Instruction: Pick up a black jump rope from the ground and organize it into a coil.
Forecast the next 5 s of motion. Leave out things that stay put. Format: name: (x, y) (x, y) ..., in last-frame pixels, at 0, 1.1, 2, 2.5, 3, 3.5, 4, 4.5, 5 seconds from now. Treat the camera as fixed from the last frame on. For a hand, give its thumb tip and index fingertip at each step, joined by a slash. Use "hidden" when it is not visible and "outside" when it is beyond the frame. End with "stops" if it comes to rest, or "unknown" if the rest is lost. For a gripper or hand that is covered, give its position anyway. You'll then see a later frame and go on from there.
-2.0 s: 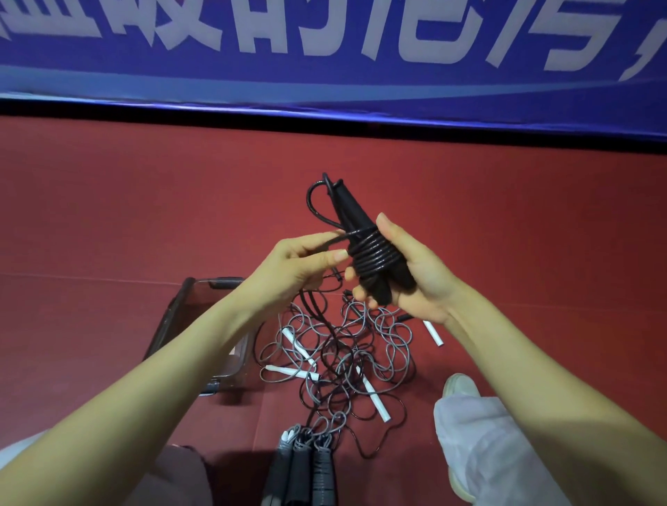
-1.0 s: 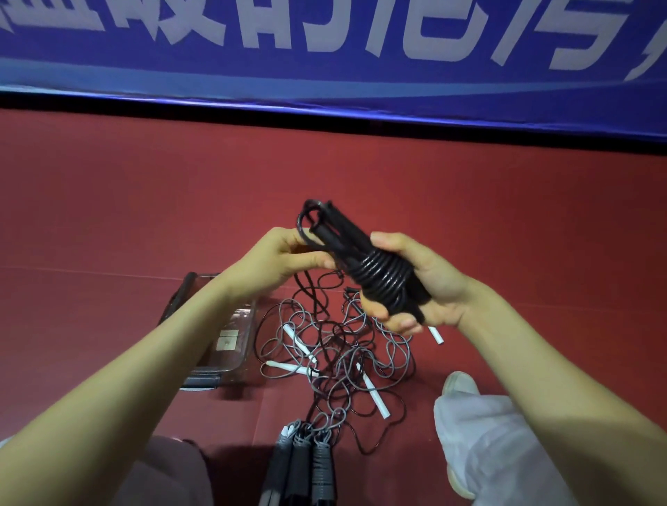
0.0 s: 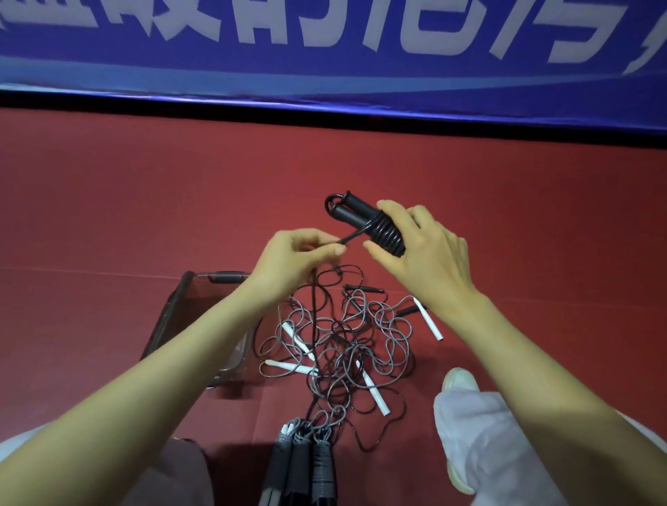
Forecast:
black jump rope with thick handles: (381, 231) (364, 251) (356, 252) (380, 239) (362, 274) (355, 259) (362, 281) (376, 233) (370, 231)
left hand: (341, 250)/(341, 249) (346, 241)/(353, 242) (348, 236)/(343, 244) (334, 243)/(342, 262) (319, 268)/(315, 276) (326, 244)/(322, 258) (353, 275)/(348, 273) (343, 244)/(355, 251) (344, 248)/(339, 249)
right hand: (366, 242)/(382, 201) (353, 224)/(350, 254) (353, 221)/(348, 251) (380, 201)/(357, 245) (342, 247)/(342, 281) (346, 223)/(331, 274) (339, 291)/(355, 284) (359, 239)/(376, 207) (351, 235)/(358, 215)

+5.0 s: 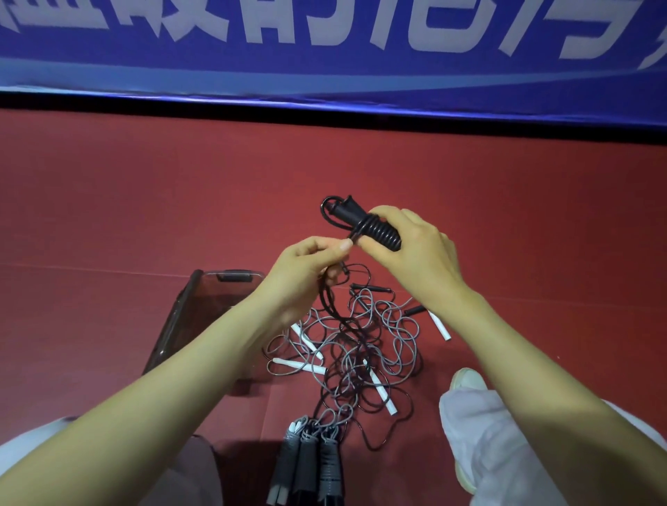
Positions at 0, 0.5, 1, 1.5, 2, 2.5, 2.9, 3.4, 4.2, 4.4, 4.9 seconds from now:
black jump rope with thick handles: (379, 231) (379, 270) (396, 250) (383, 335) (383, 243) (382, 235) (379, 242) (381, 263) (375, 302) (378, 331) (386, 242)
left hand: (353, 248)/(349, 248) (364, 266)/(363, 250) (335, 246)/(343, 258) (352, 295)/(345, 293) (357, 254)/(351, 261) (358, 243)/(354, 243) (355, 254)/(361, 232) (364, 248)/(368, 232) (324, 285)/(335, 283) (345, 288)/(345, 291) (354, 256)/(349, 259)
right hand: (361, 235)/(367, 214) (361, 233)/(386, 270) (391, 203)/(373, 256) (338, 320)/(374, 329) (361, 245)/(391, 220) (362, 236)/(387, 214) (350, 254)/(372, 224) (367, 224)/(357, 261) (347, 265)/(355, 318) (331, 313)/(362, 323) (362, 241)/(395, 221)

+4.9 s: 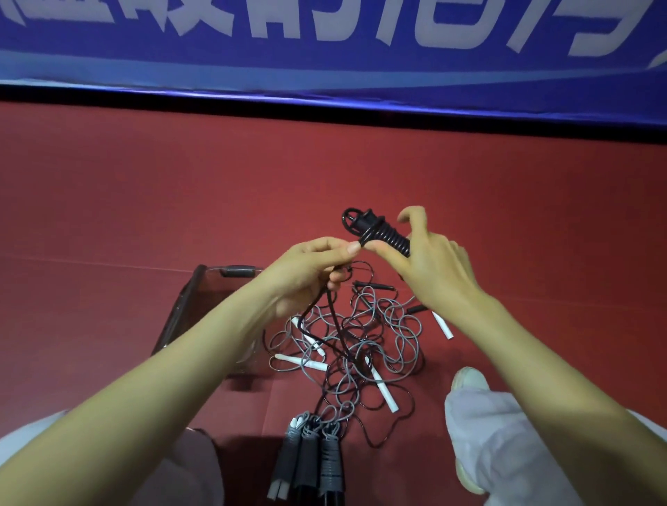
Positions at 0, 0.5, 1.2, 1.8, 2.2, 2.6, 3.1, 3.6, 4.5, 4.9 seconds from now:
black jump rope with thick handles: (392, 239) (387, 236) (390, 260) (382, 329) (389, 246) (388, 263) (387, 258) (383, 263) (358, 268) (354, 277)
left hand: (360, 252)/(354, 255) (354, 258)/(349, 256) (363, 245)/(372, 227) (338, 288)/(332, 288) (356, 250)/(372, 235) (353, 257)/(347, 244) (351, 239)/(346, 227) (338, 237)/(342, 233) (360, 240)/(358, 223) (360, 249)/(367, 234)
right hand: (367, 238)/(401, 217) (367, 235)/(401, 219) (375, 209)/(364, 261) (328, 299)/(374, 320) (366, 244)/(402, 239) (365, 238)/(393, 237) (373, 215)/(375, 240) (373, 217)/(345, 258) (356, 227)/(357, 232) (375, 235)/(380, 211)

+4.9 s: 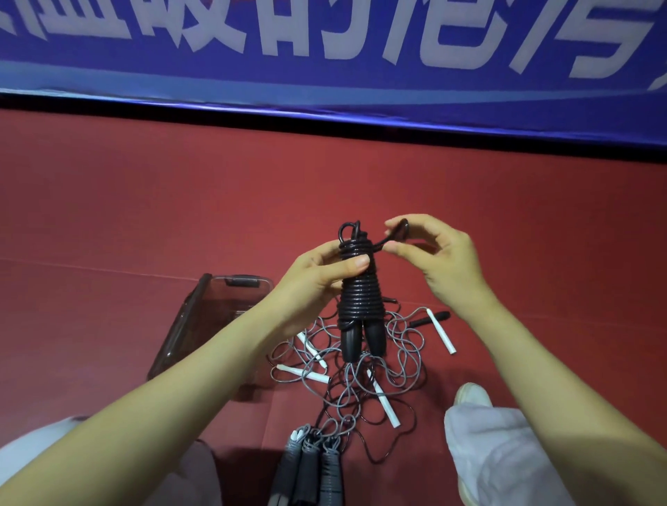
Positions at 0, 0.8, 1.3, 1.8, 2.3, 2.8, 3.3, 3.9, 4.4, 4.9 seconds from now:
black jump rope with thick handles: (361, 290) (352, 291) (352, 295) (349, 299) (349, 297) (348, 305) (350, 297) (354, 307) (353, 297) (361, 303)
left hand: (367, 264)/(373, 249) (370, 263)/(365, 228) (371, 265)/(374, 232) (373, 271)/(382, 234) (367, 266)/(372, 235) (368, 275)/(380, 238) (370, 262)/(372, 232) (374, 274)/(381, 235) (371, 262)/(374, 228) (377, 265)/(377, 232)
right hand: (381, 250)/(387, 227) (380, 237)/(369, 222) (381, 244)/(376, 240) (375, 246)/(382, 243) (370, 244)/(377, 247) (372, 249)/(374, 256) (369, 252)/(372, 240) (372, 251)/(385, 247) (376, 249)/(385, 243) (377, 244)/(380, 245)

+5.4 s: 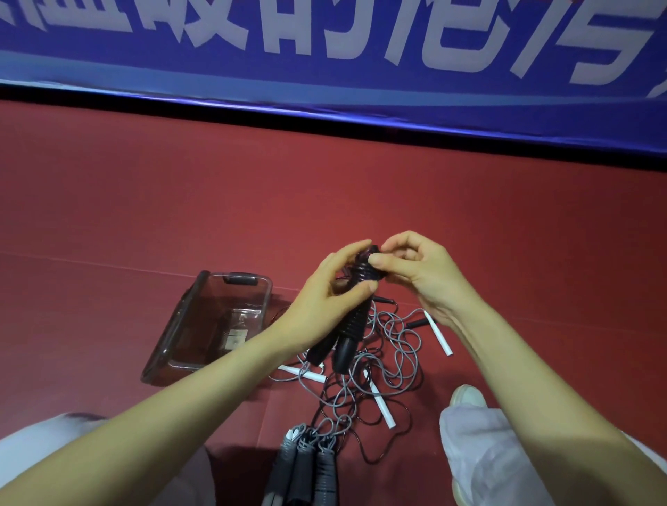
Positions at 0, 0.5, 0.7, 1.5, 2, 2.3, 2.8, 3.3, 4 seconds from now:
black jump rope with thick handles: (351, 311) (345, 313) (350, 304) (349, 310) (343, 310) (351, 318) (340, 301) (340, 264) (347, 255)
left hand: (373, 286)/(371, 240) (378, 301)/(369, 262) (384, 287)/(363, 245) (374, 273)/(357, 265) (359, 262)/(364, 246) (359, 273)/(374, 276) (360, 272)/(350, 260) (321, 227)/(334, 225) (327, 226)/(335, 213)
right hand: (370, 261)/(380, 251) (374, 268)/(380, 268) (385, 240)/(385, 242) (389, 235)/(389, 239) (389, 232)/(385, 239) (393, 236)/(391, 243) (390, 223)/(388, 228) (345, 255)/(343, 270) (354, 237)/(361, 258)

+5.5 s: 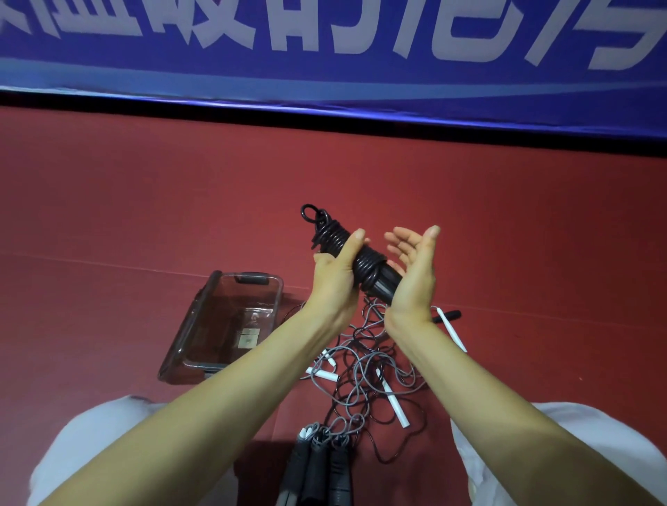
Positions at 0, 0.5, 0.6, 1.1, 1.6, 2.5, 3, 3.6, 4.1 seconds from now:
black jump rope with thick handles: (356, 257) (360, 264) (360, 266) (364, 275) (369, 312) (376, 364) (375, 458) (360, 471) (374, 472)

